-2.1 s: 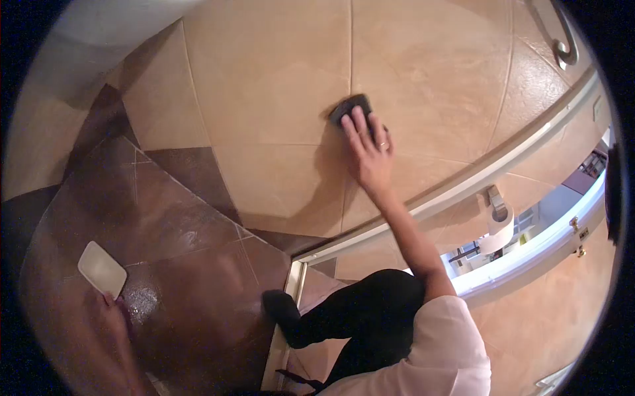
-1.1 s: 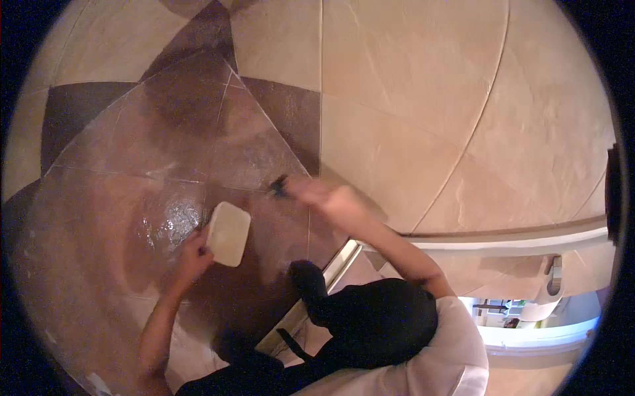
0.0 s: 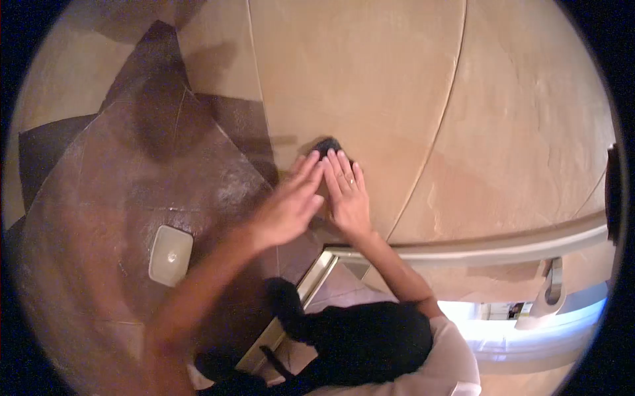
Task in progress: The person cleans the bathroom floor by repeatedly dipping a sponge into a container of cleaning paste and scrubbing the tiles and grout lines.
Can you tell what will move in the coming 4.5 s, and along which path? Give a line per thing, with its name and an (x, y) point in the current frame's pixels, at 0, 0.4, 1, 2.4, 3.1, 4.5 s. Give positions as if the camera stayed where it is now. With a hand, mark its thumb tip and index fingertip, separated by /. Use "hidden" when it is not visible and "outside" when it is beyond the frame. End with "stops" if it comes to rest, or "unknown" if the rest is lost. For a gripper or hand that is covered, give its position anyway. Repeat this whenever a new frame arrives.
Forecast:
dark scouring sponge: (326, 152) (329, 152) (299, 112) (260, 107) (332, 172) (266, 174)
left hand: (312, 195)/(312, 161) (367, 187)/(346, 150) (357, 154)/(331, 116) (307, 132)/(268, 107) (369, 213)/(351, 173) (282, 163)/(258, 156)
right hand: (331, 190)/(329, 158) (445, 181)/(446, 162) (461, 188)/(464, 165) (465, 189)/(469, 166) (465, 186)/(474, 166) (460, 190)/(465, 167)

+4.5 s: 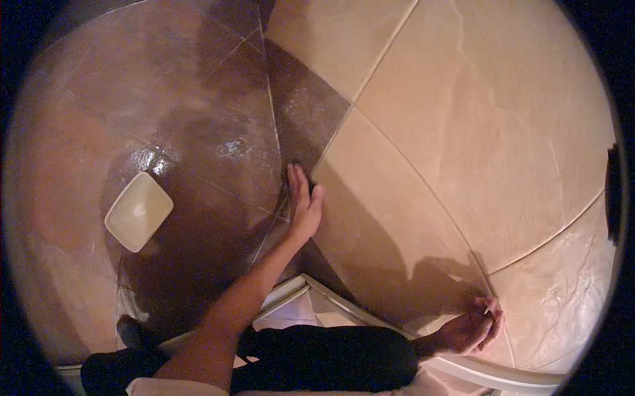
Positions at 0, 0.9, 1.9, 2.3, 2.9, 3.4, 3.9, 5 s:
dark scouring sponge: (306, 184) (272, 131) (444, 188) (480, 254) (441, 217) (393, 283) (286, 269) (389, 299)
white rectangular tub of cleaning paste: (139, 211) (139, 211) (139, 211) (139, 211) (137, 211) (179, 217) (283, 254) (171, 198)
left hand: (327, 180)/(304, 155) (275, 225)/(285, 204) (72, 167)/(52, 155) (92, 138)/(75, 119) (123, 183)/(129, 168) (160, 202)/(178, 174) (264, 252)/(276, 211) (151, 188)/(165, 158)
right hand: (486, 326)/(502, 310) (287, 205)/(294, 180) (387, 206)/(406, 177) (437, 275)/(465, 251) (390, 244)/(408, 216) (379, 297)/(389, 283) (283, 282)/(290, 260) (388, 313)/(393, 294)

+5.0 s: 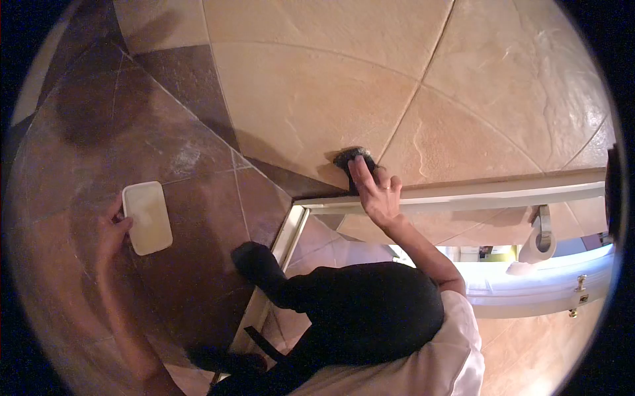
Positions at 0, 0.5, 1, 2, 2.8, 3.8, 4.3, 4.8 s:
dark scouring sponge: (357, 166) (354, 159) (351, 156) (353, 162) (375, 161) (319, 180) (338, 112) (262, 66)
left hand: (129, 223)/(124, 196) (342, 161)/(330, 156) (355, 155)/(343, 151) (360, 164)/(349, 162) (360, 161)/(361, 159) (312, 171)/(303, 171) (320, 111)/(305, 98) (278, 73)/(260, 61)
right hand: (371, 180)/(359, 160) (362, 186)/(357, 158) (474, 168)/(486, 153) (468, 170)/(488, 154) stops

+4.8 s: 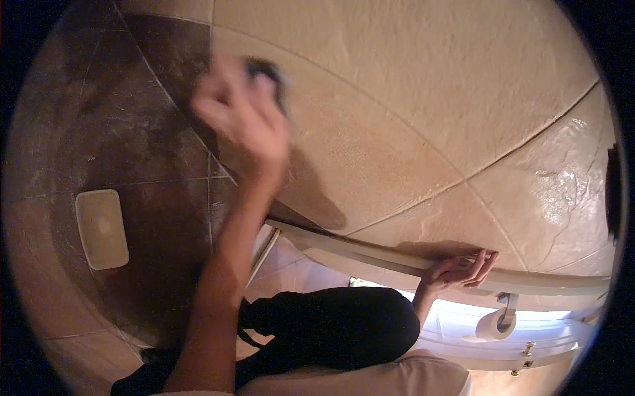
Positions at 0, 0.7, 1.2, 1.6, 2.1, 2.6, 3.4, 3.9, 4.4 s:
dark scouring sponge: (265, 82) (308, 108) (333, 125) (271, 139) (223, 152) (237, 77) (332, 206) (288, 183) (247, 160)
left hand: (285, 98)/(264, 74) (397, 216)/(416, 200) (336, 148)/(320, 113) (399, 231)/(425, 211) (245, 157)/(227, 141) (258, 99)/(224, 71) (346, 219)/(322, 176) (356, 190)/(343, 128) (262, 155)/(225, 140)
right hand: (462, 257)/(486, 251) (463, 257)/(487, 250) (458, 258)/(487, 251) (458, 257)/(487, 249) (454, 259)/(487, 250) (455, 260)/(487, 248) (460, 263)/(486, 252) (446, 273)/(484, 250) (447, 268)/(485, 249)

